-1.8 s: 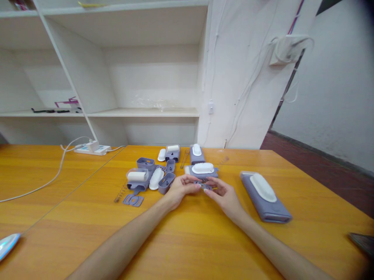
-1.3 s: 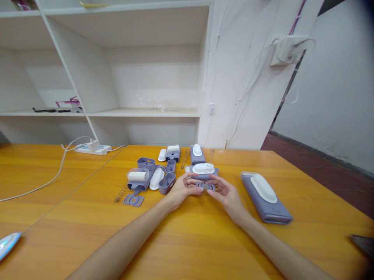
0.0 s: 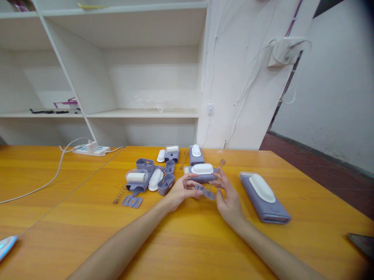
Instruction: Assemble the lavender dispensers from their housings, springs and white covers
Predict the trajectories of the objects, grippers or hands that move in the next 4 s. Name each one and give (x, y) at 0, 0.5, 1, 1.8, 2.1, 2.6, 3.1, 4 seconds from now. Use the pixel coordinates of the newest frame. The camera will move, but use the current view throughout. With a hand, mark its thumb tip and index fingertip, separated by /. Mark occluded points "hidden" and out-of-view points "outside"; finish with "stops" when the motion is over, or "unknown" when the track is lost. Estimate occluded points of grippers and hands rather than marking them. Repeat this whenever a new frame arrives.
flat lavender slotted plate: (206, 192) (202, 198) (236, 172) (229, 175) (230, 175) (232, 172) (236, 175) (241, 209)
metal coil spring: (217, 173) (215, 185) (227, 175) (223, 180) (224, 180) (224, 178) (223, 181) (224, 199)
lavender end cap: (166, 184) (166, 184) (166, 184) (173, 189) (169, 191) (203, 200) (202, 195) (200, 192)
left hand: (202, 194)/(199, 177) (195, 182)/(199, 177) (198, 187)/(198, 187) (194, 194)/(197, 192) (196, 192)/(193, 181) (203, 200)/(208, 194) (201, 187)/(202, 183) (198, 182)/(198, 182)
right hand: (218, 188)/(222, 170) (217, 182)/(215, 178) (218, 181)/(219, 180) (217, 182)/(215, 182) (217, 182)/(216, 183) (217, 182)/(215, 182) (215, 183)/(215, 180) (206, 191)/(205, 187)

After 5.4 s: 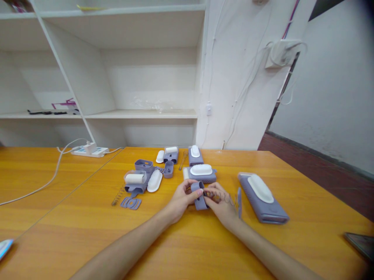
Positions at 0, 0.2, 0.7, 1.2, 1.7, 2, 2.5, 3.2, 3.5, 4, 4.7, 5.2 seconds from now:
flat lavender slotted plate: (240, 202) (237, 178) (221, 149) (211, 149) (217, 149) (207, 156) (203, 167) hidden hidden hidden hidden hidden
metal coil spring: (223, 198) (223, 183) (218, 163) (215, 162) (223, 162) (218, 168) (217, 175) (216, 186) hidden hidden hidden hidden
lavender end cap: (199, 196) (202, 194) (214, 183) (222, 181) (232, 179) (233, 182) (234, 181) (223, 182) (221, 183) (223, 182) (221, 184) (221, 178)
lavender housing with white cover: (200, 173) (200, 173) (200, 173) (200, 174) (195, 178) (188, 184) (188, 177) (194, 185) (198, 185) (199, 187) (202, 187) (202, 184)
left hand: (201, 191)/(199, 185) (197, 185)/(196, 182) (200, 187)/(194, 185) (198, 191)/(192, 169) (191, 191)/(187, 174) (188, 201)/(179, 176) (186, 190)/(182, 168) (188, 196)/(191, 174) (194, 197)/(195, 174) (193, 198)/(197, 174) (196, 198)/(199, 175) (203, 202)/(192, 175)
right hand: (204, 195)/(201, 192) (207, 191)/(208, 178) (215, 185)/(216, 182) (220, 181)/(224, 176) (235, 176)/(243, 171) (236, 178)/(242, 172) (238, 176)/(237, 176) (224, 178)/(225, 170) (223, 177)/(219, 172) (216, 182)/(221, 173) stops

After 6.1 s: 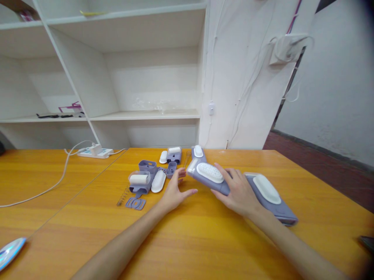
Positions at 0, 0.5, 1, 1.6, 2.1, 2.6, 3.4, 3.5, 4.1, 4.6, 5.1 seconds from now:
lavender end cap: (225, 187) hidden hidden (239, 164) stops
lavender housing with white cover: (209, 176) (231, 155) (230, 156) (233, 159) (231, 158) (231, 155) (234, 156) stops
left hand: (196, 192)/(188, 171) (194, 189)/(189, 173) (193, 189)/(190, 175) (194, 190)/(191, 175) (194, 191)/(191, 176) (195, 192)/(191, 176) (185, 182)/(182, 170) (183, 178)/(179, 166) (179, 155)/(171, 150) (184, 157)/(171, 148) (182, 154)/(170, 145)
right hand: (217, 189)/(217, 165) (228, 159)/(242, 151) (227, 161)/(238, 153) (239, 176)/(245, 162) (229, 162)/(238, 156) (227, 159)/(238, 153) (210, 179)/(208, 173) stops

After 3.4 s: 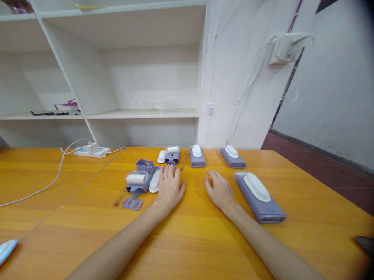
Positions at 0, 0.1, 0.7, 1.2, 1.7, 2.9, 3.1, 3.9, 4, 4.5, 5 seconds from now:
lavender housing with keyhole slots: (173, 156) (173, 156) (177, 155) (178, 153) (179, 150) (191, 179) (190, 177) stops
white roller: (173, 149) (173, 149) (175, 148) (177, 148) (177, 144) (212, 175) (210, 178) (212, 179) (213, 178) (215, 174) (216, 172)
left hand: (183, 181)/(180, 169) (181, 177)/(178, 165) (177, 154)/(170, 149) (183, 156)/(169, 147) (181, 153)/(169, 144) (191, 189)/(185, 173) (187, 187)/(186, 176) (193, 186)/(193, 177) (193, 186)/(194, 177) (193, 186)/(193, 177) (191, 184)/(189, 176)
right hand: (209, 178)/(207, 172) (208, 178)/(206, 172) (209, 179)/(207, 173) (210, 179)/(207, 173) (210, 178)/(207, 173) (213, 178)/(213, 175) (211, 180)/(211, 176) (211, 178)/(212, 174) (212, 176)/(214, 174) (212, 173)/(212, 169) (211, 172)/(214, 166)

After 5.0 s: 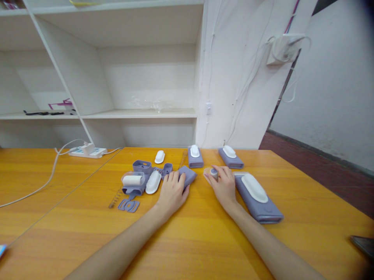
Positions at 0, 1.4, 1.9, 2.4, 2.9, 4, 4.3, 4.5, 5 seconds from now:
lavender housing with keyhole slots: (186, 176) (189, 186) (190, 183) (190, 185) (189, 180) (193, 184) (189, 183) (190, 184) (185, 181)
white roller: (213, 173) (205, 181) (206, 179) (205, 182) (204, 180) (205, 177) (205, 177) (206, 178) (211, 174)
left hand: (188, 186)/(186, 177) (187, 199)/(190, 181) (188, 197)/(189, 177) (188, 199)/(189, 178) (187, 194)/(187, 176) (188, 198)/(190, 183) (189, 192)/(183, 174) (188, 189)/(181, 173) (182, 183)/(177, 172)
right hand: (208, 173)/(212, 167) (204, 177)/(203, 172) (195, 190)/(203, 167) (196, 197)/(200, 173) (204, 180)/(199, 174) (204, 179)/(199, 181) (210, 174)/(205, 169) (209, 174)/(204, 169) (218, 173)/(217, 173)

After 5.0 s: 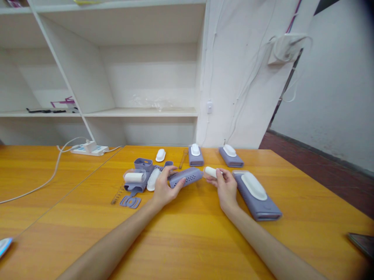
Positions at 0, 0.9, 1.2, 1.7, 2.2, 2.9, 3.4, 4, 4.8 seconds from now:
white roller: (212, 172) (212, 177) (211, 176) (207, 179) (207, 180) (207, 180) (206, 179) (206, 180) (205, 173)
left hand: (183, 180)/(178, 170) (192, 196)/(189, 173) (190, 191)/(187, 171) (189, 193)/(188, 171) (189, 193)/(187, 169) (189, 192)/(186, 169) (189, 191)/(186, 169) (188, 192)/(187, 175) (188, 190)/(183, 170)
right hand: (218, 171)/(217, 171) (212, 173)/(214, 168) (210, 173)/(212, 167) (207, 175)/(205, 166) (207, 176)/(204, 166) (200, 193)/(203, 168) (200, 192)/(203, 168) (200, 192)/(203, 170) (207, 175)/(203, 166)

